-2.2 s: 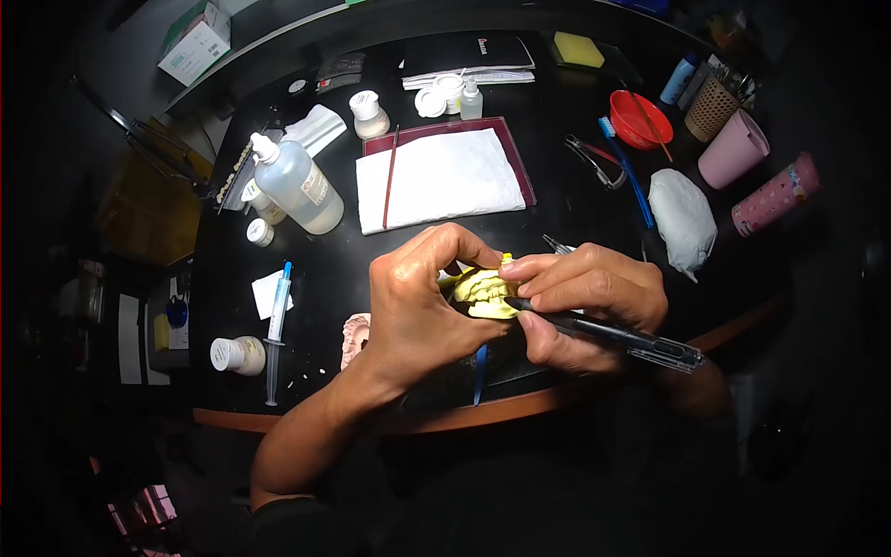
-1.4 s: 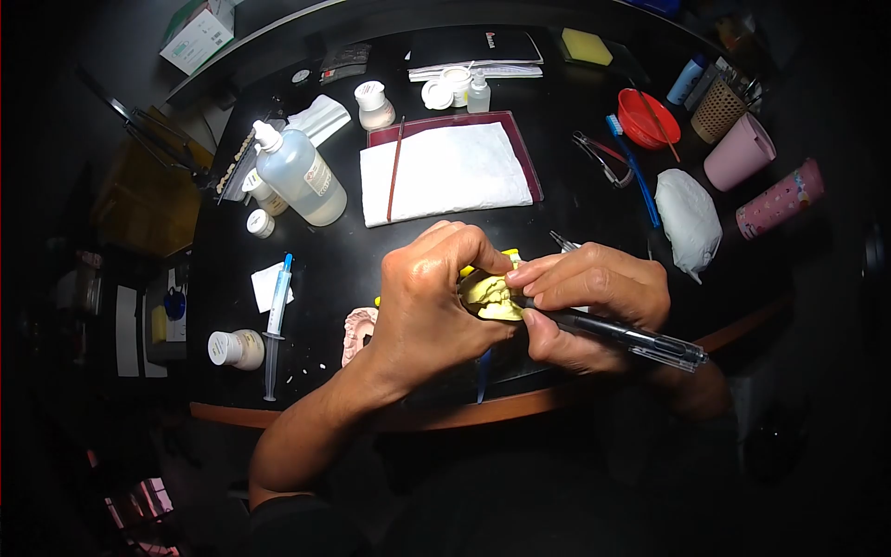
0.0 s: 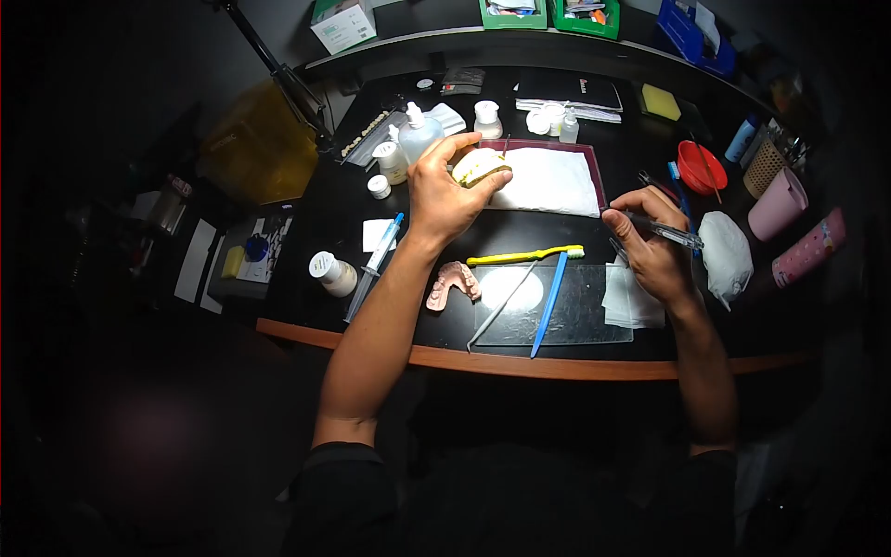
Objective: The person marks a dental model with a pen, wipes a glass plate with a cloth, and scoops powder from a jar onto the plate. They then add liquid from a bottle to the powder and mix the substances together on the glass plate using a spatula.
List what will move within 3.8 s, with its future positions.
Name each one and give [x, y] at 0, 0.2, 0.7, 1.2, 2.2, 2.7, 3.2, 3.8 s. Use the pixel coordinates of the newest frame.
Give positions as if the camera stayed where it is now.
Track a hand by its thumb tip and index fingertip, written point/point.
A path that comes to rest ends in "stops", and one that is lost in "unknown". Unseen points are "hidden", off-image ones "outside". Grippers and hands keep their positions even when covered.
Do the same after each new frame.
yellow dental model: [480, 167] [490, 172] [517, 194] [568, 225] [498, 4] [501, 3] stops
black pen: [659, 228] [648, 239] [625, 242] [629, 247] [510, 8] [522, 11] [625, 148] [698, 307]
left hand: [507, 175]/[479, 138] [516, 183]/[490, 146] [538, 208]/[527, 160] [577, 258]/[576, 187] [561, 236]/[536, 248] [549, 239]/[537, 244] [487, 192]/[476, 192] [441, 257]/[441, 251]
right hand: [602, 213]/[613, 208] [599, 220]/[602, 219] [581, 246]/[594, 202] [588, 259]/[597, 209] outside [508, 7]/outside [607, 131]/[603, 105] [674, 273]/[678, 256]

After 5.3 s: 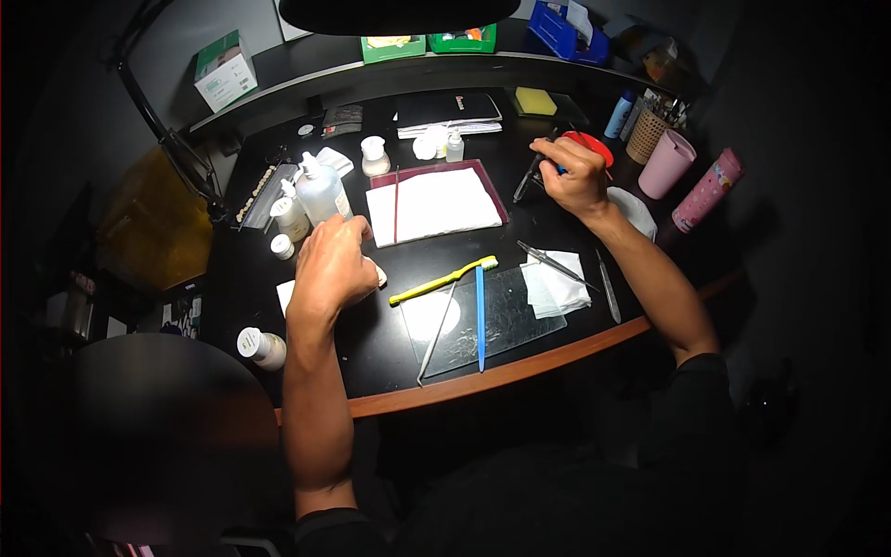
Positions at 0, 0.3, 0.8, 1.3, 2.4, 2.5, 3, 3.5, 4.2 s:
pink dental arch model: [377, 276] [354, 271] stops
yellow toothbrush: [444, 280] [444, 280] [451, 274] [465, 243] [674, 115] stops
metal pliers: [549, 186] [549, 186] [549, 186] [549, 186] [549, 186] [549, 186] [549, 183] [601, 124] hidden
left hand: [357, 260]/[360, 237] [359, 254]/[365, 229] [417, 286]/[423, 279] [438, 257]/[436, 246] [432, 266]/[436, 250] [434, 267]/[435, 250] [433, 269]/[440, 250] [439, 270]/[440, 253] [428, 261]/[432, 244]
right hand: [546, 159]/[531, 146] [547, 140]/[538, 127] [501, 166]/[494, 163] [498, 225]/[490, 225] [674, 102]/[676, 103] [677, 102]/[677, 100] [563, 200]/[568, 193] [621, 111]/[627, 126] [657, 89]/[662, 88]

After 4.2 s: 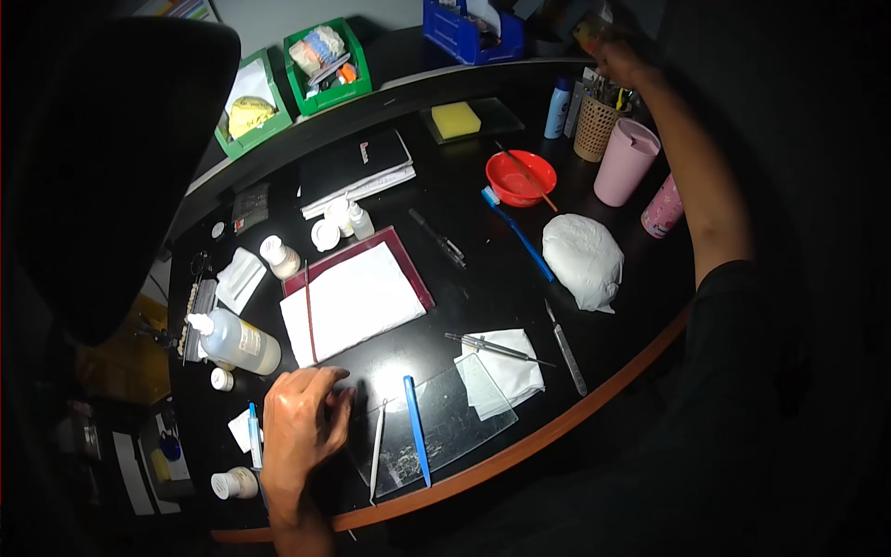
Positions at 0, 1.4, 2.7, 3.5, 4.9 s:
blue plastic spatula: [418, 430] [422, 439] [542, 329] stops
gray pointed dental tool: [377, 453] [363, 434] [417, 401] [494, 394] [491, 391]
left hand: [345, 392]/[342, 377] [362, 420]/[344, 410] [412, 394]/[405, 394] [286, 419]/[276, 414] [197, 209]/[173, 161]
right hand: [597, 65]/[602, 64] [438, 425]/[423, 423] [431, 423]/[420, 373] [507, 406]/[490, 389] [510, 408]/[490, 391]

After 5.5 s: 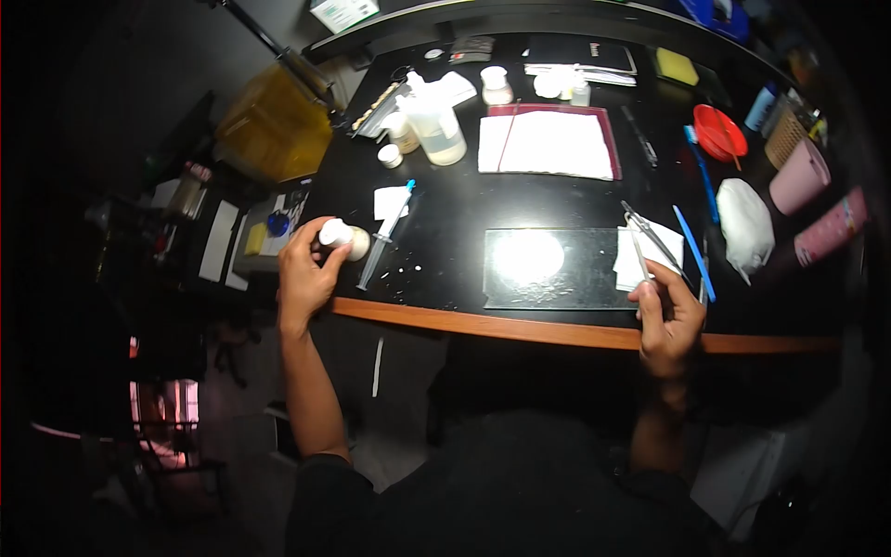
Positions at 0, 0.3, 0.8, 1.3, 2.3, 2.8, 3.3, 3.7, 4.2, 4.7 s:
gray pointed dental tool: [643, 265] [647, 261] [650, 258] [648, 259] [619, 271] [627, 271] [629, 269] [616, 270] [611, 282] [633, 276]
white-lidded powder jar: [345, 241] [442, 202] [471, 199] stops
blue-capped syringe: [387, 231] [387, 230] [386, 228] [338, 211] [341, 222] stops
small white cloth: [390, 203] [390, 203] [390, 203] [390, 203] [494, 243] [595, 268] [560, 283] [465, 283] [444, 276] [573, 277]
left hand: [344, 246]/[332, 220] [443, 208]/[430, 173] [386, 239]/[366, 224] [336, 226]/[330, 223] [481, 259]/[484, 248] [612, 335]/[607, 279] [598, 364]/[582, 291] [500, 333]/[486, 280] [442, 279]/[445, 265] [557, 296]/[570, 280]
right hand: [644, 287]/[640, 263] [647, 281]/[642, 260] [652, 285]/[648, 263] [650, 285]/[647, 262] [633, 293]/[628, 287] [634, 285]/[631, 278] [633, 281]/[628, 276] [627, 284]/[622, 279] [616, 290]/[618, 278] [641, 288]/[635, 267]

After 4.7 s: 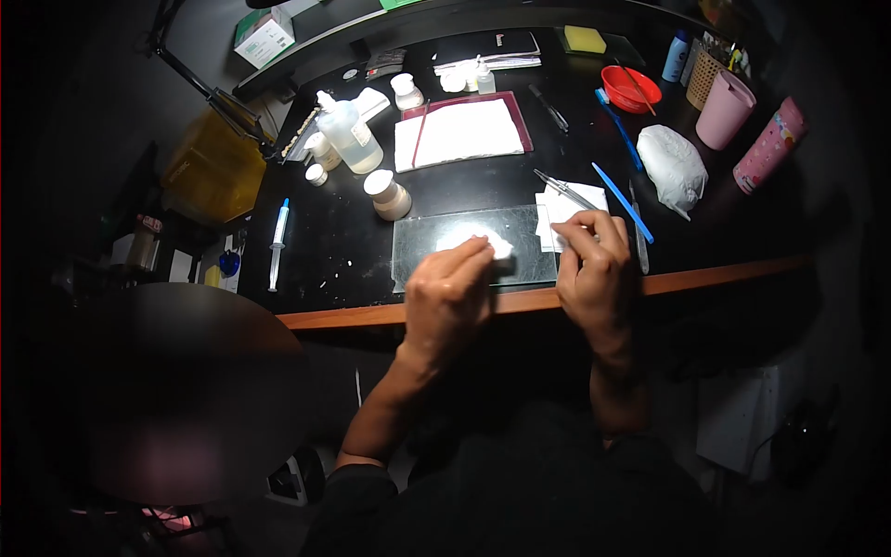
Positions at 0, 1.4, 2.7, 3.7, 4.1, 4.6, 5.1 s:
blue plastic spatula: [624, 202] [624, 202] [624, 202] [624, 202] [624, 202] [620, 196] [630, 183]
small white cloth: [494, 246] [500, 260] [497, 277] [349, 289] [317, 290] stops
left hand: [483, 268]/[491, 250] [512, 307]/[501, 249] [535, 315]/[500, 251] [372, 291]/[327, 254] [387, 203]/[355, 159] [375, 199]/[361, 169] [385, 203]/[376, 175]
right hand: [568, 244]/[556, 224] [555, 273]/[534, 248] [555, 276]/[532, 249] [557, 278]/[532, 249] [621, 248]/[611, 235] [644, 223]/[644, 213] [648, 211]/[652, 211]

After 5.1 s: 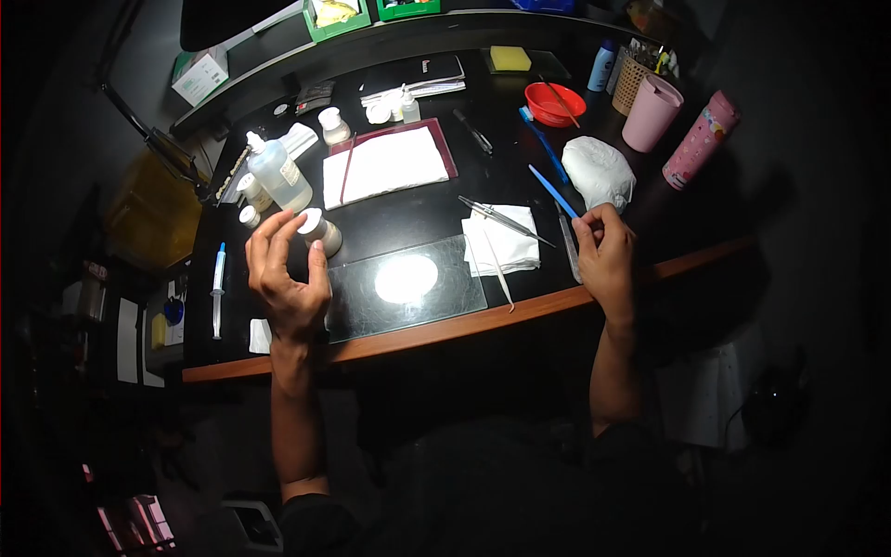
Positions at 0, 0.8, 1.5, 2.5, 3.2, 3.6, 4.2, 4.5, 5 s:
blue plastic spatula: [557, 196] [555, 273] [576, 271] [577, 270] [589, 261] [463, 264] [385, 333] [405, 324] [405, 281]
white-lidded powder jar: [320, 231] [320, 231] [320, 231] [291, 239] [304, 309] [328, 298] [325, 328] [335, 321] [352, 312]
left hand: [315, 243]/[305, 216] [489, 288]/[499, 246] [492, 290]/[500, 242] [279, 242]/[269, 215] [256, 284]/[302, 273] [297, 281]/[324, 269] [283, 328]/[336, 301] [298, 309]/[339, 290] [321, 284]/[352, 285]
right hand: [576, 222]/[580, 221] [578, 285]/[563, 270] [577, 272]/[580, 264] [566, 293]/[565, 276] [581, 267]/[578, 257] [465, 263]/[458, 254] [365, 343]/[364, 322] [387, 331]/[391, 312] [384, 284]/[389, 283]

